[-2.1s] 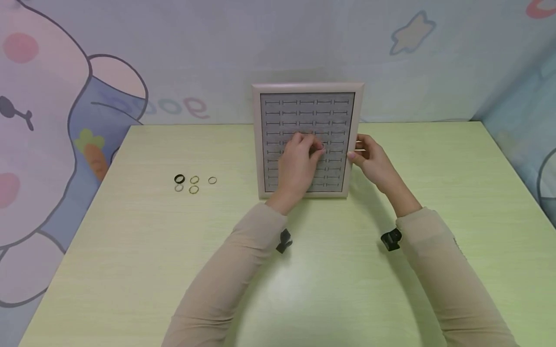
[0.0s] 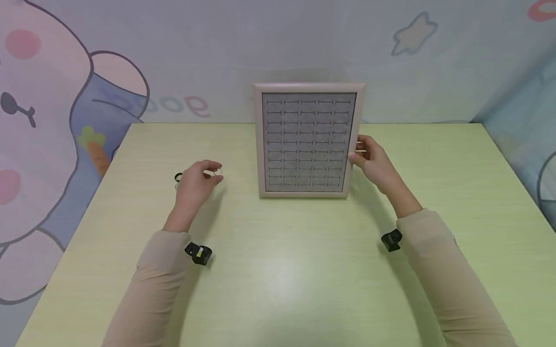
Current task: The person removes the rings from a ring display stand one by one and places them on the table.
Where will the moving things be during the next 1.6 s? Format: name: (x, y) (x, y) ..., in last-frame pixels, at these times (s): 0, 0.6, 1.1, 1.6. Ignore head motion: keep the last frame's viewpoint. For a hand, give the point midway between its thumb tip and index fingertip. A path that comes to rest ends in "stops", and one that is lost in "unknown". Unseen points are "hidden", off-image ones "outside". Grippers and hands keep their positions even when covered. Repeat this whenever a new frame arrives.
thin silver ring: (218, 173) (211, 184) stops
left hand: (223, 172) (215, 183) stops

